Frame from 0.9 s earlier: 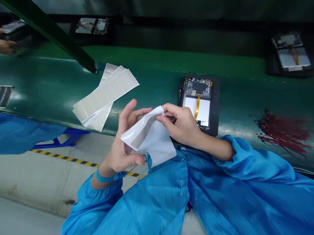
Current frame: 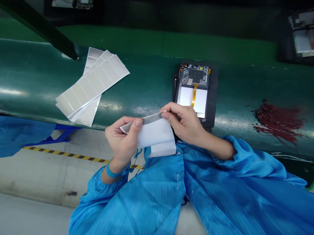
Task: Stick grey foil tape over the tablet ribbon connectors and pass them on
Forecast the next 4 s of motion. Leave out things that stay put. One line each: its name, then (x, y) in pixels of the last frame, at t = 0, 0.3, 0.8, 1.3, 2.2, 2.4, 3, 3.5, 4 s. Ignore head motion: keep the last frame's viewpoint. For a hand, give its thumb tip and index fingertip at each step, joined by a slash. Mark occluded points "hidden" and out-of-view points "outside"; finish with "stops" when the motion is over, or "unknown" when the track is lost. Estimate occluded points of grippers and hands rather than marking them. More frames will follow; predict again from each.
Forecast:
open tablet on black foam pad: (194, 93) (194, 93) (194, 93) (194, 93) (194, 93) (194, 93) (194, 93) (195, 87) (221, 72)
nearly empty glossy white backing sheet: (154, 134) (155, 134) (153, 125) (122, 97) stops
grey foil tape strip: (149, 119) (149, 119) (173, 109) (190, 114) (184, 112) (183, 113) (185, 113) (189, 112) (206, 105)
left hand: (140, 119)/(141, 124) (143, 117)/(141, 125) (140, 98)/(137, 105) (169, 127)/(175, 116) (176, 123)/(184, 112) (176, 123)/(183, 112) (177, 125)/(185, 110) (186, 109)/(173, 90) (200, 105)/(186, 82)
right hand: (160, 114)/(158, 117) (166, 118)/(158, 118) (182, 103)/(180, 106) (193, 112)/(194, 115) (190, 111)/(190, 115) (190, 112)/(189, 115) (196, 124)/(192, 114) (209, 102)/(214, 94) (233, 95)/(234, 87)

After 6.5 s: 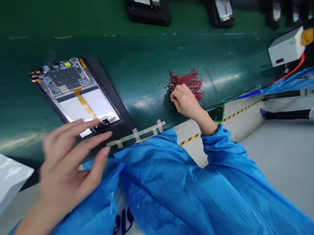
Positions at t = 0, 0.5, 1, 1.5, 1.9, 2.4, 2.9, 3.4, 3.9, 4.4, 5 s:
nearly empty glossy white backing sheet: (11, 180) (11, 180) (11, 180) (11, 180) (11, 180) (11, 180) (11, 180) outside outside (6, 187) outside
small black part with thin red wires: (172, 95) (143, 111) (98, 127) (111, 124) (111, 122) (113, 121) hidden hidden hidden hidden hidden
right hand: (173, 98)/(171, 101) (144, 108)/(145, 112) (107, 122)/(110, 126) (115, 127)/(119, 127) (117, 126)/(118, 128) (116, 119)/(119, 120) (107, 116)/(105, 115) unknown

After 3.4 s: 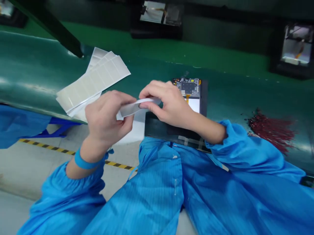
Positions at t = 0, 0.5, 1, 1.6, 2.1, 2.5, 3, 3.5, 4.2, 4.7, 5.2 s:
open tablet on black foam pad: (188, 97) (188, 97) (188, 97) (188, 97) (188, 97) (188, 97) (188, 97) (188, 97) (188, 97) (188, 97) (201, 89)
nearly empty glossy white backing sheet: (135, 119) (145, 125) (148, 124) (146, 124) (148, 120) (137, 96) stops
grey foil tape strip: (137, 106) (135, 103) (139, 104) (136, 101) (154, 98) (191, 120) (183, 120) (182, 121) (184, 121) (184, 119) hidden
left hand: (134, 114)/(136, 103) (137, 104)/(135, 106) (140, 103)/(138, 110) (138, 100)/(136, 108) (150, 104)/(139, 87) unknown
right hand: (140, 102)/(142, 98) (146, 105)/(141, 103) (147, 100)/(144, 101) (142, 103)/(139, 100) (156, 90)/(155, 96) (194, 116)/(196, 119) (188, 119)/(188, 121) (188, 121)/(187, 122) (192, 122)/(189, 119) (192, 127)/(189, 119) (186, 122)/(186, 105)

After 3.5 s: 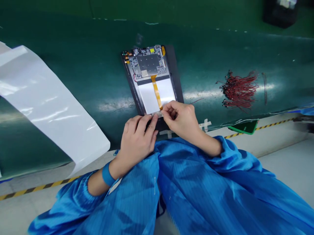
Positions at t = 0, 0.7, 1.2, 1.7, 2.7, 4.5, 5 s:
open tablet on black foam pad: (152, 81) (152, 81) (152, 81) (172, 63) outside hidden hidden
nearly empty glossy white backing sheet: (54, 108) (54, 108) (54, 108) (54, 108) (54, 108) (285, 108) hidden
left hand: (155, 131)/(157, 114) (159, 130)/(159, 114) (158, 132)/(155, 112) (156, 117)/(151, 90) outside unknown
right hand: (165, 113)/(163, 115) (170, 113)/(166, 111) (171, 118)/(165, 109) (163, 113)/(156, 92) outside (284, 127)/(281, 120) unknown

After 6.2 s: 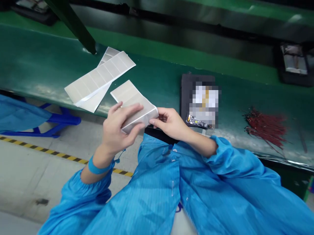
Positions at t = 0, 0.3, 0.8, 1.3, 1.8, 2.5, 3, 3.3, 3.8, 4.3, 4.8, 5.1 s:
open tablet on black foam pad: (203, 104) (203, 104) (203, 104) (205, 103) (217, 97) (202, 88) (198, 87) stops
full sheet of grey foil tape strips: (133, 104) (138, 103) (145, 110) (138, 99) (154, 99) (158, 107) (162, 110) (164, 111) (167, 114) (143, 93) (145, 87) (145, 87)
grey foil tape strip: (145, 119) (159, 115) (172, 113) (153, 91) (193, 93) (201, 118) (191, 104) (179, 101) (168, 104) (220, 84) (205, 96) (203, 94)
left hand: (140, 125)/(137, 106) (148, 117)/(148, 110) (157, 115)/(156, 114) (141, 93)/(139, 88) (191, 97)/(182, 99) (190, 111)/(181, 114) (172, 109)/(167, 112) (170, 107)/(168, 111) (170, 103)/(168, 110) (146, 101)/(146, 98) (181, 112)/(182, 109) (193, 120)/(194, 106)
right hand: (150, 120)/(148, 117) (160, 112)/(157, 112) (171, 113)/(167, 113) (178, 115)/(187, 97) (212, 121)/(210, 102) (207, 105)/(222, 91) (186, 111)/(184, 110) (185, 108)/(179, 105) (183, 109)/(179, 109) (212, 93)/(212, 97) (201, 104)/(201, 106) (202, 104)/(202, 106)

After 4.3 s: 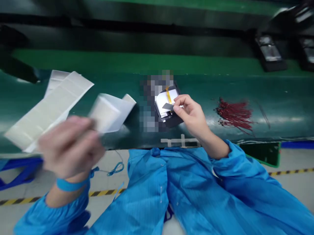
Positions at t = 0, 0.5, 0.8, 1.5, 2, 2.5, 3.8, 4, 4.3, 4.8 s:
full sheet of grey foil tape strips: (110, 114) (120, 106) stops
grey foil tape strip: (169, 106) (169, 114) (169, 114) (168, 115) (165, 116) stops
small black part with thin red wires: hidden hidden hidden hidden hidden (221, 118) (196, 112) (188, 114) (177, 110) (173, 113)
left hand: (108, 130)/(109, 124) (152, 128)/(153, 124) (169, 130)/(167, 116) (169, 127)/(169, 112) (178, 127)/(174, 111) (173, 137)/(181, 115) (192, 112)/(194, 113) (185, 116)/(185, 116) (175, 116)/(172, 112) (165, 125)/(167, 121)
right hand: (173, 105)/(176, 107) (172, 112)/(173, 113) (173, 111)/(174, 113) (173, 111)/(173, 113) (187, 108)/(192, 111) (223, 121)/(221, 122) (198, 111)/(197, 102) (189, 114)/(187, 105) (182, 110)/(182, 114) (178, 113)/(177, 117)

